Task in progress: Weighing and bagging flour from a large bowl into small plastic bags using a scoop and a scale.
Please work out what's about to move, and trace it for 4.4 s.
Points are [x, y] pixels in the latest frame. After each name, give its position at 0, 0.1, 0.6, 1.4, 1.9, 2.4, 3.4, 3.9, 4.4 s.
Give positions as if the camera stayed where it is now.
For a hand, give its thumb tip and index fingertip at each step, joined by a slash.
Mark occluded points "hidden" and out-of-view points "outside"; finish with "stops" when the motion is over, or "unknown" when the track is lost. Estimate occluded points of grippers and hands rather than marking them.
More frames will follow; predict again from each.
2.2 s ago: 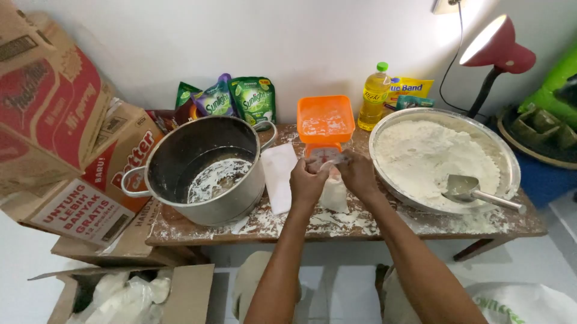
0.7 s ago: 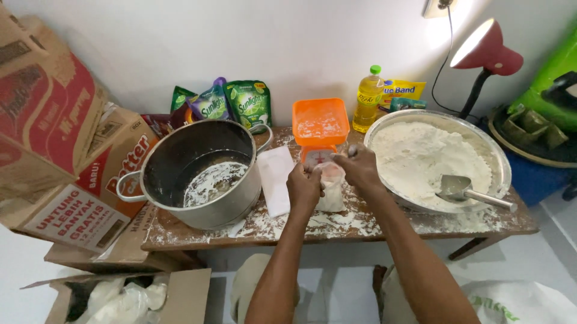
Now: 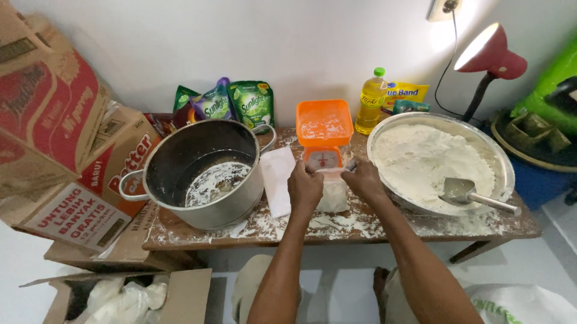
left hand: [315, 175]/[313, 173] [316, 175]/[313, 173] [319, 168]/[321, 168] [322, 167]/[323, 167] [327, 174]/[318, 169] [323, 164]/[316, 159] [310, 164]/[310, 152] [330, 187]/[329, 183] [321, 171]/[316, 177]
right hand: [342, 175]/[344, 175] [339, 171]/[342, 172] [341, 176]/[341, 166] [336, 174]/[339, 164] [337, 159]/[341, 164] [339, 160]/[340, 160] [338, 164]/[344, 167] [343, 159]/[345, 156] [336, 164]/[338, 155]

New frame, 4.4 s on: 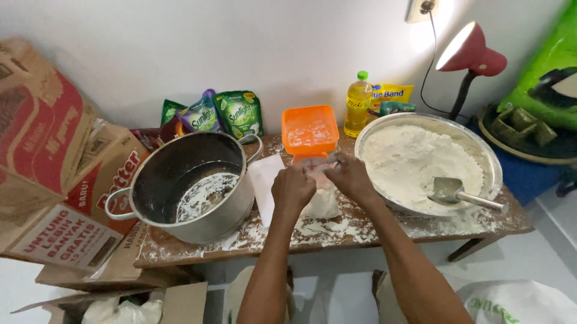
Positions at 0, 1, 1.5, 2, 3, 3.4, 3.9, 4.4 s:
left hand: [309, 178]/[305, 184] [313, 169]/[306, 166] [318, 168]/[307, 166] [308, 171]/[311, 173] [309, 171]/[310, 175] [306, 190]/[306, 188] stops
right hand: [324, 170]/[326, 161] [329, 168]/[330, 169] [328, 166]/[327, 165] [343, 149]/[348, 145] [337, 187]/[336, 183] [335, 183]/[339, 182] [337, 181]/[340, 181] [325, 208]/[337, 171]

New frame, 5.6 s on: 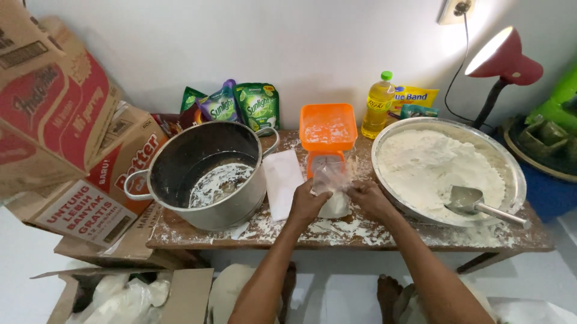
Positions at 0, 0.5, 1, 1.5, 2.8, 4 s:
left hand: [331, 193]/[327, 181] [333, 191]/[330, 185] [342, 185]/[331, 179] [321, 171]/[327, 173] [324, 174]/[322, 173] [323, 176]/[326, 174]
right hand: [343, 190]/[346, 193] [341, 197]/[343, 194] [343, 185]/[345, 181] [350, 170]/[350, 159] [350, 175]/[352, 169] [354, 178]/[349, 174]

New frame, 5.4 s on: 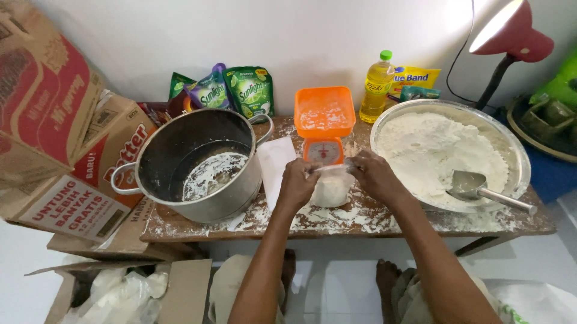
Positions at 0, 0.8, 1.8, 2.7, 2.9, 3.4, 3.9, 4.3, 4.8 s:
left hand: [318, 174]/[321, 166] [323, 168]/[322, 169] [316, 164]/[309, 177] [324, 173]/[319, 172] [325, 177]/[322, 174] [320, 174]/[321, 180] [316, 171]/[319, 166] [316, 174]/[319, 169] [326, 183]/[321, 177]
right hand: [349, 170]/[347, 165] [344, 171]/[344, 168] [350, 167]/[344, 165] [343, 176]/[344, 174] [343, 174]/[345, 173] [347, 174]/[344, 170] [348, 175]/[343, 169] [341, 184]/[340, 175] [343, 178]/[343, 178]

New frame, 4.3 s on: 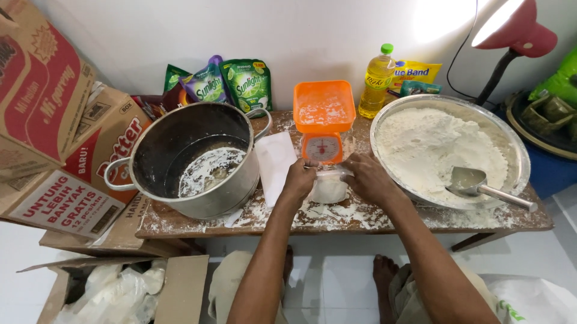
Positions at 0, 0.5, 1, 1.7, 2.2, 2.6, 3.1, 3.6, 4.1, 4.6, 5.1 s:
left hand: [315, 169]/[318, 164] [325, 179]/[320, 172] [318, 176]/[319, 175] [320, 172]/[317, 177] [318, 171]/[315, 176] [321, 172]/[318, 177] [291, 176]/[292, 178] [313, 173]/[310, 173] [314, 175]/[318, 176] [309, 175]/[307, 180] [313, 165]/[309, 170]
right hand: [340, 179]/[339, 170] [342, 174]/[342, 173] [344, 173]/[345, 172] [333, 173]/[338, 172] [350, 173]/[353, 170] [326, 174]/[331, 172] [329, 172]/[334, 177] [327, 173]/[332, 178] [328, 171]/[333, 178] [345, 171]/[348, 172] [345, 166]/[346, 166]

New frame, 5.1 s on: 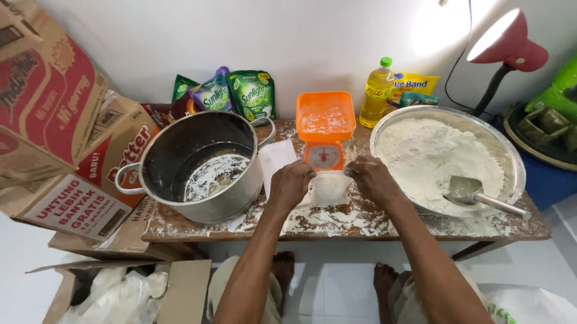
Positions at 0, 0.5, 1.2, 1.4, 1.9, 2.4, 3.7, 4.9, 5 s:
small clear plastic bag of flour: [329, 187] [328, 167] [302, 148] [284, 146] [243, 137] [209, 144] [208, 156] [208, 151] [207, 151]
left hand: [315, 173]/[311, 178] [311, 151]/[307, 155] [280, 125]/[277, 132] [262, 121]/[256, 129] [213, 111]/[208, 122] [177, 127]/[173, 134] [185, 144]/[186, 150] [176, 132]/[179, 138] [175, 129]/[178, 136]
right hand: [347, 174]/[347, 175] [346, 149]/[345, 149] [320, 122]/[321, 123] [305, 121]/[307, 122] [265, 107]/[266, 108] [228, 117]/[228, 116] [221, 135]/[226, 134] [229, 130]/[229, 128] [229, 129]/[228, 127]

